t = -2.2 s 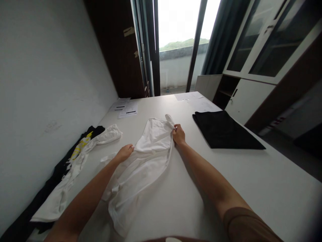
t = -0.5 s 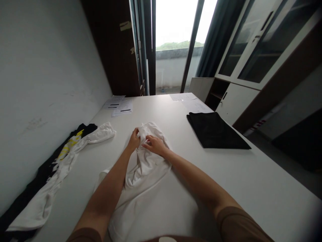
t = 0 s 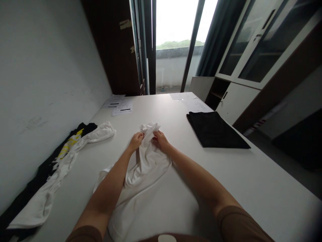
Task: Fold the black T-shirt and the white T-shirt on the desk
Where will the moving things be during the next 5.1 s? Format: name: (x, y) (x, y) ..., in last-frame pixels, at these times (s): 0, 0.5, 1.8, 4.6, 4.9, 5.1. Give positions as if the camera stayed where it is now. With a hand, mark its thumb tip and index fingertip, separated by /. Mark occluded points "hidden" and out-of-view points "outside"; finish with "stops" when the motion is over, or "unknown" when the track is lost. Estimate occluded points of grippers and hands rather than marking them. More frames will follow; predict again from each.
white T-shirt: (146, 168) (148, 163) (134, 164) (148, 151) (148, 153) (149, 153)
right hand: (153, 131)/(151, 134) (168, 122)/(161, 124) (145, 152)/(146, 153) (193, 129)/(192, 126) (167, 161)/(164, 159) (163, 173)/(164, 171)

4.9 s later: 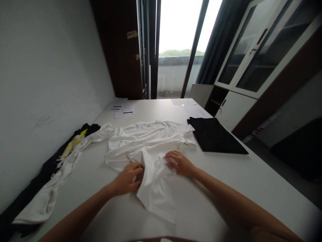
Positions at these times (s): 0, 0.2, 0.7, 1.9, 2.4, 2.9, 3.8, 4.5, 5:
left hand: (140, 183)/(145, 176) (139, 187)/(144, 183) (118, 193)/(116, 194) (113, 129)/(112, 130) (128, 134)/(127, 129) (125, 126)/(122, 123) (127, 160)/(130, 154) (107, 176)/(110, 164) (115, 177)/(118, 165)
right hand: (169, 163)/(166, 160) (165, 174)/(166, 173) (180, 169)/(187, 172) (175, 136)/(174, 131) (172, 129)/(171, 126) (180, 123)/(180, 122) (173, 139)/(172, 135) (176, 139)/(174, 135) (176, 139)/(174, 135)

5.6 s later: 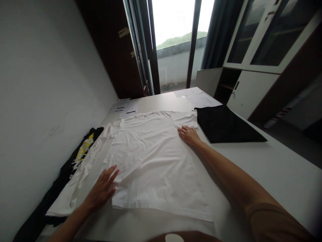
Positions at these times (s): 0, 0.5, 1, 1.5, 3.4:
left hand: (117, 188)/(119, 171) (193, 219)/(200, 194) (218, 231)/(223, 201) (211, 218)/(222, 203) (125, 127)/(122, 125)
right hand: (180, 134)/(178, 130) (182, 133)/(179, 130) (190, 126)/(190, 125) (192, 125)/(192, 124) (184, 129)/(185, 128)

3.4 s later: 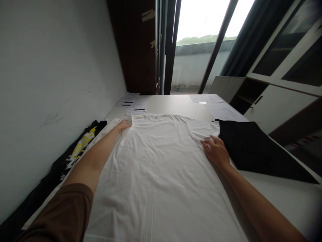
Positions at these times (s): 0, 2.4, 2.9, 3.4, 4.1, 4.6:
left hand: (132, 126)/(129, 123) (117, 116)/(116, 116) (126, 115)/(123, 112) (106, 122)/(104, 120) (190, 207)/(197, 193) outside
right hand: (205, 144)/(204, 142) (205, 145)/(204, 143) (205, 145)/(204, 143) (206, 145)/(205, 141) (215, 133)/(221, 128) (212, 129)/(219, 125)

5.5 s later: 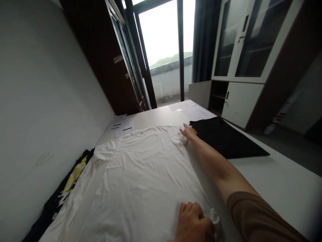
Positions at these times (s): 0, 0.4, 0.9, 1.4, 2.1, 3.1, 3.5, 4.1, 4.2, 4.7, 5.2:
white T-shirt: (147, 173) (148, 173) (150, 175) (155, 177) (140, 182) (138, 185) stops
left hand: (214, 234)/(211, 230) outside/(212, 232) (205, 238)/(224, 233) outside outside outside outside outside/(161, 240) outside/(162, 238) outside/(163, 237) outside/(163, 237)
right hand: (180, 129)/(185, 125) (184, 131)/(185, 130) (187, 124)/(186, 120) (200, 125)/(199, 120) unknown

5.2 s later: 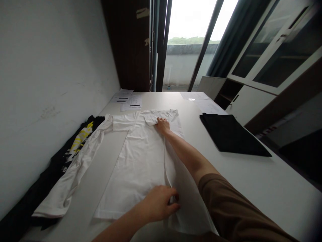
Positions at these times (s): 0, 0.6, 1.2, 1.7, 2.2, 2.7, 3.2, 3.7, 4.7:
left hand: (179, 209)/(179, 202) (180, 211)/(179, 204) (179, 210)/(179, 204) (180, 209)/(180, 203) (179, 205)/(179, 200) (176, 205)/(178, 207) (176, 195)/(177, 197) (198, 225)/(203, 202) (193, 204)/(197, 188)
right hand: (157, 124)/(158, 121) (162, 126)/(160, 124) (157, 124)/(157, 124) (154, 126)/(153, 126) (146, 121)/(148, 120) (150, 113)/(150, 114) (166, 119)/(167, 118) (170, 120)/(171, 117) (161, 124)/(162, 119)

